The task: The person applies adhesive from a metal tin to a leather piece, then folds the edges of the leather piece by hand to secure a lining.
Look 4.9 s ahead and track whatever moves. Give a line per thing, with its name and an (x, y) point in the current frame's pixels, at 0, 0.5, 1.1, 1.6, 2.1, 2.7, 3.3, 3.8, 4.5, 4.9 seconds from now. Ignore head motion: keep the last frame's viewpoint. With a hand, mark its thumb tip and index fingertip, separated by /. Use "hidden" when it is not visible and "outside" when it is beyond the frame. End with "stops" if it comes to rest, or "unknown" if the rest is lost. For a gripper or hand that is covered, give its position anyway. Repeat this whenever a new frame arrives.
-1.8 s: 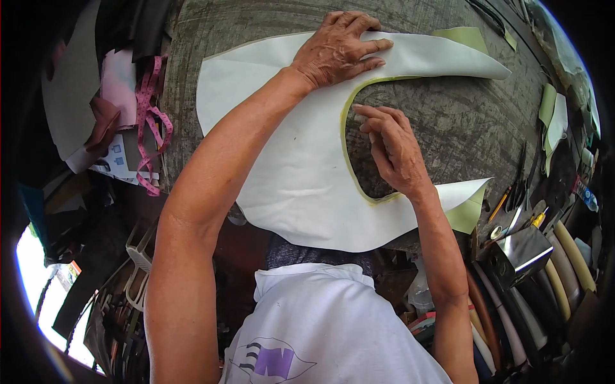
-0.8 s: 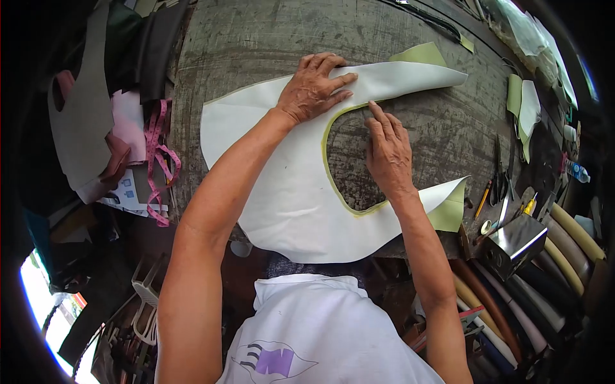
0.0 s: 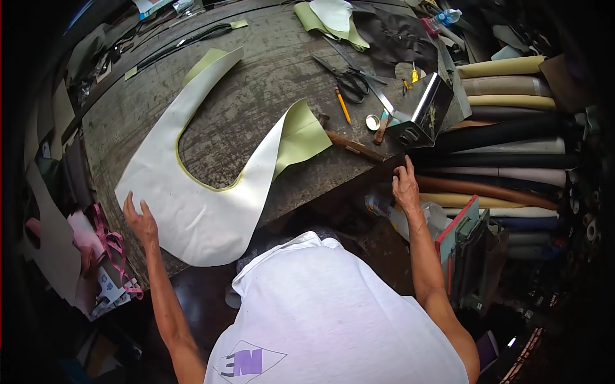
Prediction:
white leather piece with green lining: (163, 187) (173, 199) (182, 204) (181, 204) (186, 198) (190, 207) (198, 209) (203, 211) (195, 210) (194, 211)
left hand: (141, 202)/(130, 192) (206, 260)/(194, 260) (213, 262)/(203, 263) (212, 261)/(205, 263) (213, 266)/(208, 267) (213, 290)/(211, 257) (244, 234)/(240, 230) (240, 237)/(234, 231) (238, 208)/(230, 202) (238, 207)/(232, 197)
right hand: (397, 176)/(397, 171) (386, 147)/(394, 147) (386, 147)/(394, 144) (389, 154)/(394, 150) (385, 156)/(389, 151) (201, 164)/(192, 163) (203, 169)/(194, 176) (223, 171)/(216, 181) (269, 161)/(247, 155) (262, 153)/(244, 150)

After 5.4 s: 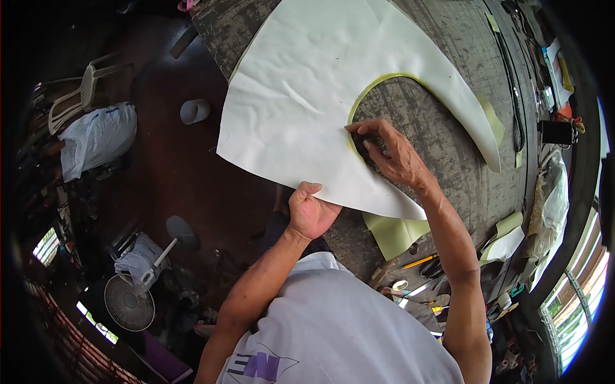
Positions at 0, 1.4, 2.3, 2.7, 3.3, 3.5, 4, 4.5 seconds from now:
white leather piece with green lining: (312, 98) (374, 82) (362, 87) (344, 85) (323, 84) (318, 88) (315, 96) (319, 93)
left hand: (315, 185)/(332, 159) (308, 145)/(340, 132) (295, 168)/(331, 148) (296, 172)/(335, 153) (289, 186)/(320, 162) (288, 190)/(321, 161) (288, 182)/(318, 155) (284, 179)/(313, 147)
right hand: (370, 144)/(363, 133) (352, 312)/(359, 312) (371, 299)/(377, 301) (364, 303)/(369, 306) (391, 157)/(393, 146) (375, 150)/(375, 141) (369, 164)/(365, 161) (377, 188)/(373, 181)

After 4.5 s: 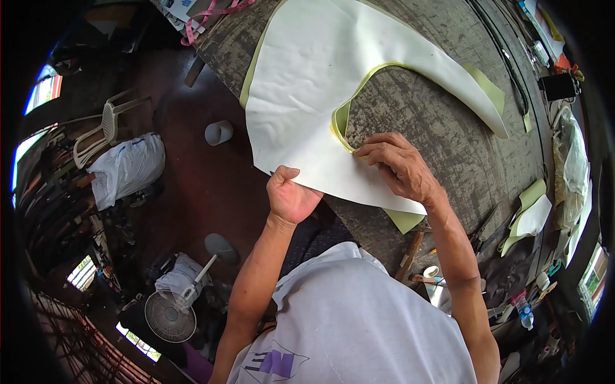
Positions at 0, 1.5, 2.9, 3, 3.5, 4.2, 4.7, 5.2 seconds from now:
white leather piece with green lining: (309, 94) (312, 88) (314, 82) (314, 82) (309, 85) (309, 87) (313, 82) (315, 78)
right hand: (379, 169)/(371, 161) (352, 190)/(360, 171) (338, 186)/(351, 166) (349, 188)/(360, 168) (333, 170)/(343, 147) (347, 192)/(358, 179) (362, 199)/(373, 192) (348, 194)/(359, 185)

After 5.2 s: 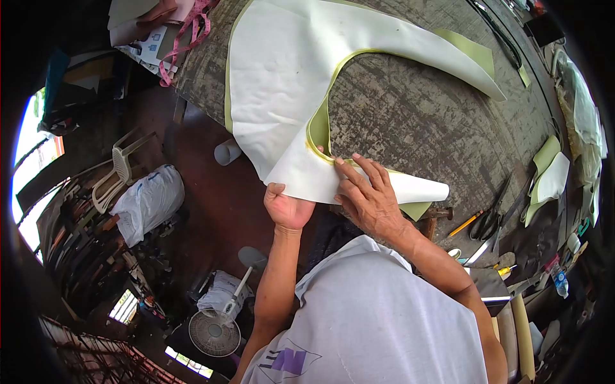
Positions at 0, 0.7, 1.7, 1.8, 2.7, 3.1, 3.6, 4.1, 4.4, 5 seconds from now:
white leather piece with green lining: (283, 91) (283, 94) (430, 18) outside (312, 27) (322, 29) (385, 37) (381, 64) (374, 74) (373, 75)
right hand: (342, 199)/(349, 188) (364, 200)/(378, 176) unknown

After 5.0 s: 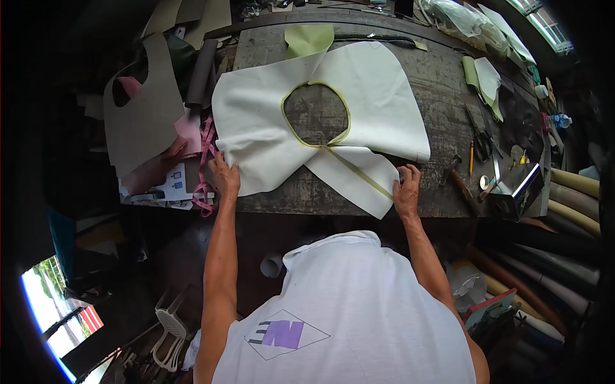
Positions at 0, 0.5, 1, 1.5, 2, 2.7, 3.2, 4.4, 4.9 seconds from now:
white leather piece with green lining: (357, 120) (355, 118) (351, 114) (355, 110) (355, 118) (350, 95) (349, 109) (363, 111) (365, 105)
black zipper strip with green end tabs: (370, 37) (370, 37) (370, 37) (370, 37) (370, 37) (425, 57) (432, 66) stops
left hand: (233, 165)/(221, 152) (253, 168)/(243, 154) (340, 192)/(345, 186) (307, 189)/(292, 189) (327, 45)/(322, 37) (293, 20)/(295, 18) (270, 57)/(267, 52) (320, 32)/(320, 30) (262, 85)/(253, 77)
right hand: (398, 182)/(400, 169) (368, 229)/(378, 214) (383, 218)/(395, 191) (425, 172)/(434, 155) (421, 80)/(423, 66) (461, 98)/(459, 75) (373, 48)/(373, 30) (424, 105)/(429, 86) (434, 132)/(445, 121)

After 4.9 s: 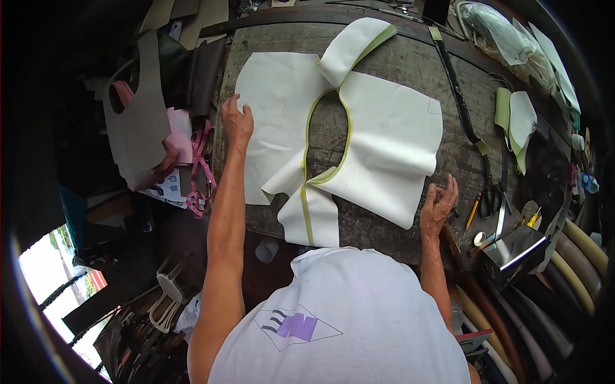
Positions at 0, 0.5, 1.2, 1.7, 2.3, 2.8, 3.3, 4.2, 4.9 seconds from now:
white leather piece with green lining: (357, 139) (361, 143) (360, 154) (360, 151) (361, 170) (357, 175) (361, 171) stops
left hand: (246, 105)/(237, 95) (252, 183)/(240, 180) (293, 231)/(279, 217) (295, 225)/(292, 217) (267, 229)/(258, 212) (310, 195)/(312, 187) (314, 197)/(313, 191) (246, 213)/(251, 205) (474, 254)/(490, 246)
right hand: (431, 187)/(449, 175) (406, 226)/(426, 212) (403, 225)/(433, 222) (402, 226)/(432, 224) (403, 240)/(424, 234) (329, 237)/(324, 227) (345, 244)/(344, 232) (438, 286)/(449, 286) (478, 303)/(482, 292)

